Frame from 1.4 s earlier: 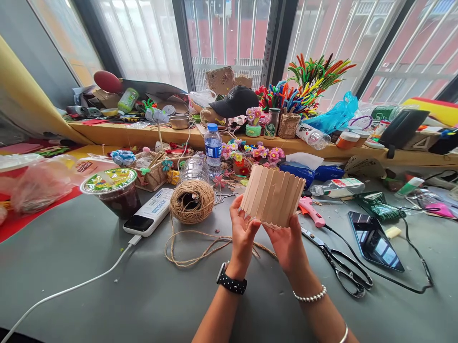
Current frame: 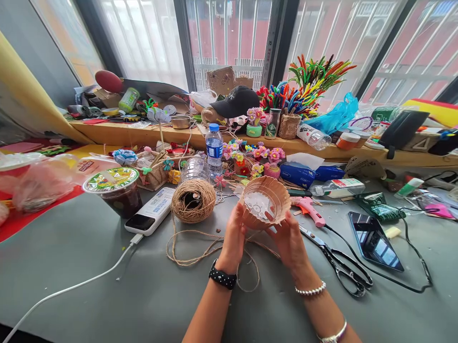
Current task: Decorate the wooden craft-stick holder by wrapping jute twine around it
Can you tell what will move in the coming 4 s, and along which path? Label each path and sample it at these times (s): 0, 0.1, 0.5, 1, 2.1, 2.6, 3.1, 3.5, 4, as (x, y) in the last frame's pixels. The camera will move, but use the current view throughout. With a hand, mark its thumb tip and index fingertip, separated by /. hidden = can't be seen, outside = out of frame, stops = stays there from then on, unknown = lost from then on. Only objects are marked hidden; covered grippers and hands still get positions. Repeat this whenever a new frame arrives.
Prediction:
wooden craft-stick holder: (264, 202) (264, 203) (258, 200) (258, 200) (255, 198) (248, 202) (251, 201) (251, 201) (265, 223)
left hand: (241, 202)/(250, 200) (244, 203)/(250, 201) (238, 202)/(241, 197) (235, 195)/(240, 192) (234, 178)/(246, 176) unknown
right hand: (286, 210)/(276, 202) (286, 210)/(275, 202) (289, 208)/(277, 198) (282, 210)/(273, 202) (275, 214)/(274, 214) (272, 217)/(272, 216) (268, 220)/(276, 215) (268, 216)/(269, 206) (277, 214)/(273, 222)

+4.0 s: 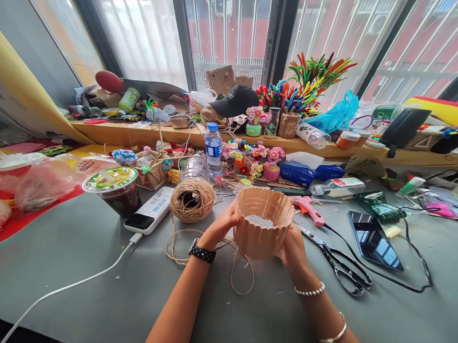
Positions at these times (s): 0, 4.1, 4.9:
wooden craft-stick holder: (263, 222) (256, 202) (254, 199)
left hand: (237, 217)/(254, 192) (234, 207)/(245, 194) (246, 209)/(248, 198)

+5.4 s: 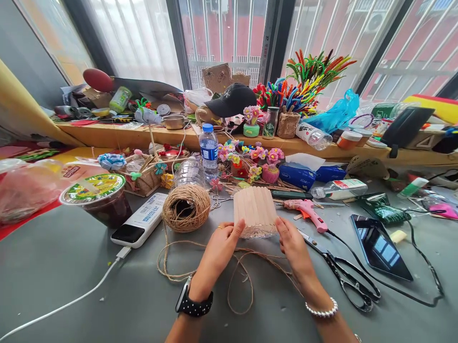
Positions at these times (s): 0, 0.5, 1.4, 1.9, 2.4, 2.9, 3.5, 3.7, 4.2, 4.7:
wooden craft-stick holder: (255, 212) (270, 208) (270, 208) (270, 208) (270, 208) (270, 207) (275, 196) (278, 194) (271, 196) (267, 205)
loose strand of jute twine: (249, 252) (273, 259) (282, 267) (274, 267) (274, 264) (274, 262) (274, 240) (274, 236) (269, 236) (267, 257)
left hand: (243, 220)/(246, 235) (260, 245)/(263, 236) (273, 236)/(278, 240) (265, 217)/(265, 222) (263, 211)/(259, 214) (260, 209)/(257, 203) (256, 215)/(255, 201) (257, 215)/(249, 201) (242, 216)/(253, 198) (251, 216)/(256, 203)

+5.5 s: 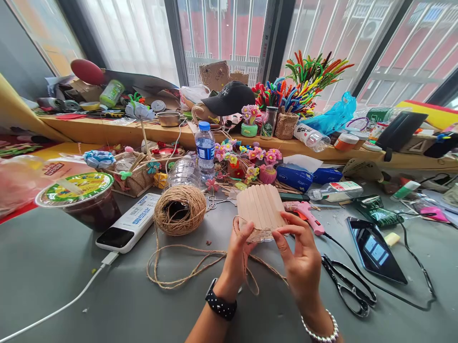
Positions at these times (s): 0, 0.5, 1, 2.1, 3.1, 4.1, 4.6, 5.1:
wooden craft-stick holder: (260, 212) (259, 211) (261, 210) (270, 210) (269, 209) (266, 211) stops
loose strand of jute twine: (262, 262) (263, 261) (263, 262) (267, 262) (272, 267) (267, 263) stops
left hand: (252, 221)/(250, 208) (248, 222)/(249, 207) (250, 222)/(252, 209) (237, 217)/(256, 205) (277, 246)/(241, 205) (263, 235)/(241, 206) (266, 232)/(240, 205) (262, 229)/(240, 206)
right hand: (276, 233)/(278, 232) (279, 232)/(280, 232) (280, 229)/(288, 225) (297, 223)/(295, 204) (295, 226)/(293, 207) (287, 228)/(288, 209) (284, 230)/(285, 211) (281, 230)/(283, 211)

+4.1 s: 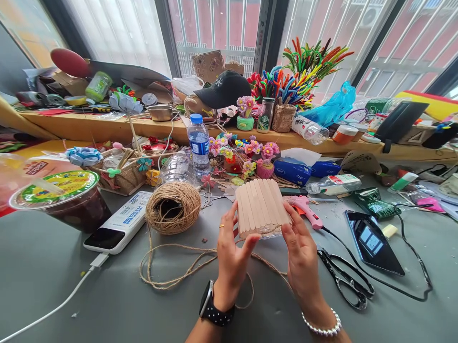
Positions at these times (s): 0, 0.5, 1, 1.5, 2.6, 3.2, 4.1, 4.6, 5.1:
left hand: (259, 233)/(236, 203) (261, 229)/(235, 202) (258, 226)/(236, 203) (257, 234)/(230, 203) (250, 247)/(229, 205) (244, 236)/(232, 205) (249, 217)/(245, 210) (257, 230)/(254, 226) (258, 227)/(253, 224)
right hand: (284, 225)/(285, 205) (280, 226)/(281, 206) (278, 227)/(280, 207) (275, 234)/(282, 210) (287, 235)/(288, 209) (288, 228)/(288, 206) (273, 222)/(277, 204) (272, 213)/(274, 202) (273, 210)/(274, 201)

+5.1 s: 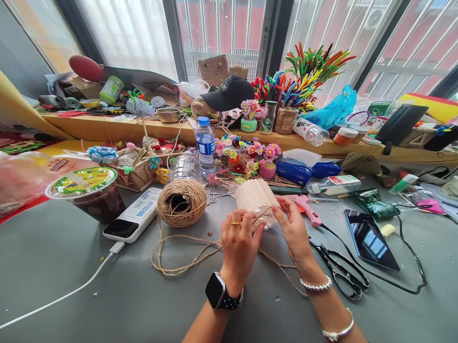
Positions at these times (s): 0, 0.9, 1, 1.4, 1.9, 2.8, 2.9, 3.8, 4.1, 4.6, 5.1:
loose strand of jute twine: (268, 256) (263, 252) (264, 252) (252, 245) (256, 247) (258, 247) (258, 247) (261, 249) (269, 254) (274, 257) (271, 253)
pink hot glue gun: (304, 207) (304, 207) (304, 207) (304, 207) (304, 207) (299, 202) (300, 202) (333, 206) (327, 211) (323, 210) (323, 215)
left hand: (260, 221)/(255, 218) (252, 217)/(251, 222) (251, 218)/(249, 222) (241, 204)/(240, 207) (261, 204)/(260, 208) (250, 225)/(250, 228) (246, 229)/(247, 229) (256, 227)/(258, 228) (273, 219)/(274, 222) (284, 224)/(285, 227) (273, 221)/(274, 226)
right hand: (274, 206)/(275, 198) (277, 206)/(277, 200) (277, 207)/(277, 200) (277, 204)/(274, 197) (286, 204)/(281, 196) (298, 203)/(306, 211) (295, 205)/(304, 209) (320, 205)/(323, 215) (320, 214)/(307, 216) (318, 211)/(306, 214) (312, 212)/(306, 214)

